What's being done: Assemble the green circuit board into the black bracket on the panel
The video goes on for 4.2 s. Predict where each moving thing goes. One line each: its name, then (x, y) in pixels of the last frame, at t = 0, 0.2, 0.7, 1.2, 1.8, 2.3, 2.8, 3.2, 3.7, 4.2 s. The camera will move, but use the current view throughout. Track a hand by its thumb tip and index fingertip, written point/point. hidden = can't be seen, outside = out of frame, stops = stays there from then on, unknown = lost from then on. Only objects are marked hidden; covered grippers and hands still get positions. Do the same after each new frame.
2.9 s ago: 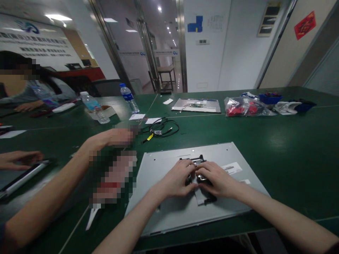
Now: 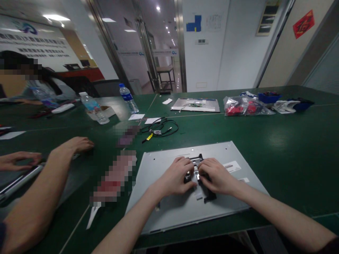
right hand: (203, 178)/(201, 177) (203, 178)/(201, 177) (202, 178)/(200, 176) (202, 178)/(200, 177) (202, 178)/(200, 177) (200, 184)/(195, 178) (199, 184)/(194, 170) (199, 185)/(195, 164) (199, 186)/(194, 164) (202, 192)/(197, 183)

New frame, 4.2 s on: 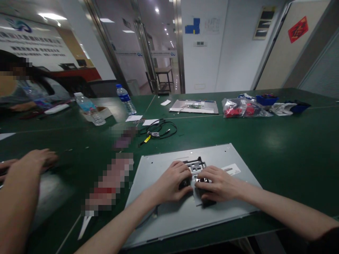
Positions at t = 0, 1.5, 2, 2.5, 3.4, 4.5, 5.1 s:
left hand: (192, 190)/(193, 183) (191, 191)/(191, 183) (191, 193)/(191, 184) (191, 194)/(192, 184) (191, 190)/(196, 187) stops
right hand: (203, 198)/(197, 189) (203, 201)/(195, 192) (203, 204)/(196, 195) (204, 206)/(198, 198) (204, 203)/(198, 195) (204, 205)/(196, 193) (204, 205)/(194, 193)

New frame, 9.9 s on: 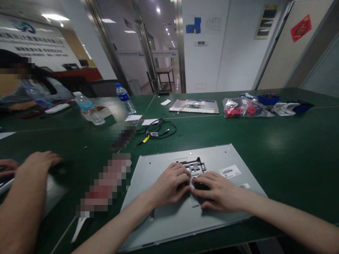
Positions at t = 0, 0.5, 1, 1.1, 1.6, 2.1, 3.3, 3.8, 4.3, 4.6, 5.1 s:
right hand: (202, 209)/(192, 194) (202, 209)/(194, 197) (202, 207)/(192, 195) (202, 207)/(192, 194) (202, 208)/(192, 193) (202, 208)/(195, 199) (201, 208)/(198, 199) (202, 200)/(199, 193) (202, 211)/(193, 196) (202, 211)/(195, 200) (202, 221)/(199, 210)

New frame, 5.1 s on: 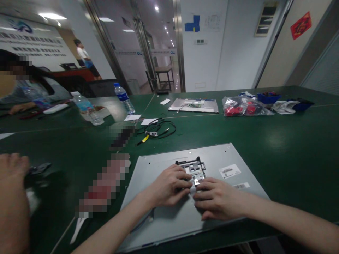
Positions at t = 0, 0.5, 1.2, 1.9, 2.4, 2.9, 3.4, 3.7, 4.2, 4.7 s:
right hand: (201, 221)/(199, 210) (200, 213)/(195, 201) (200, 212)/(193, 197) (203, 221)/(196, 209) (200, 212)/(192, 195) (200, 213)/(193, 196) (203, 222)/(197, 210) (201, 215)/(192, 199) (200, 211)/(192, 195) (201, 212)/(192, 195)

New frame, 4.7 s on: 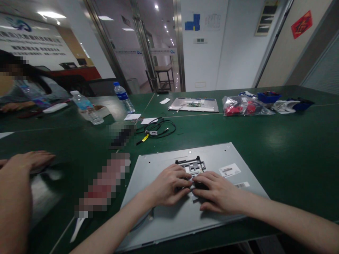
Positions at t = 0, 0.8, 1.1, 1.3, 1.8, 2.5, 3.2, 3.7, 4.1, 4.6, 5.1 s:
right hand: (200, 211)/(192, 194) (202, 219)/(195, 206) (201, 219)/(192, 200) (201, 214)/(192, 195) (200, 214)/(192, 194) (201, 217)/(195, 202) (200, 215)/(191, 195) (201, 212)/(192, 195) (202, 216)/(194, 203) (201, 212)/(193, 197) (200, 210)/(194, 195)

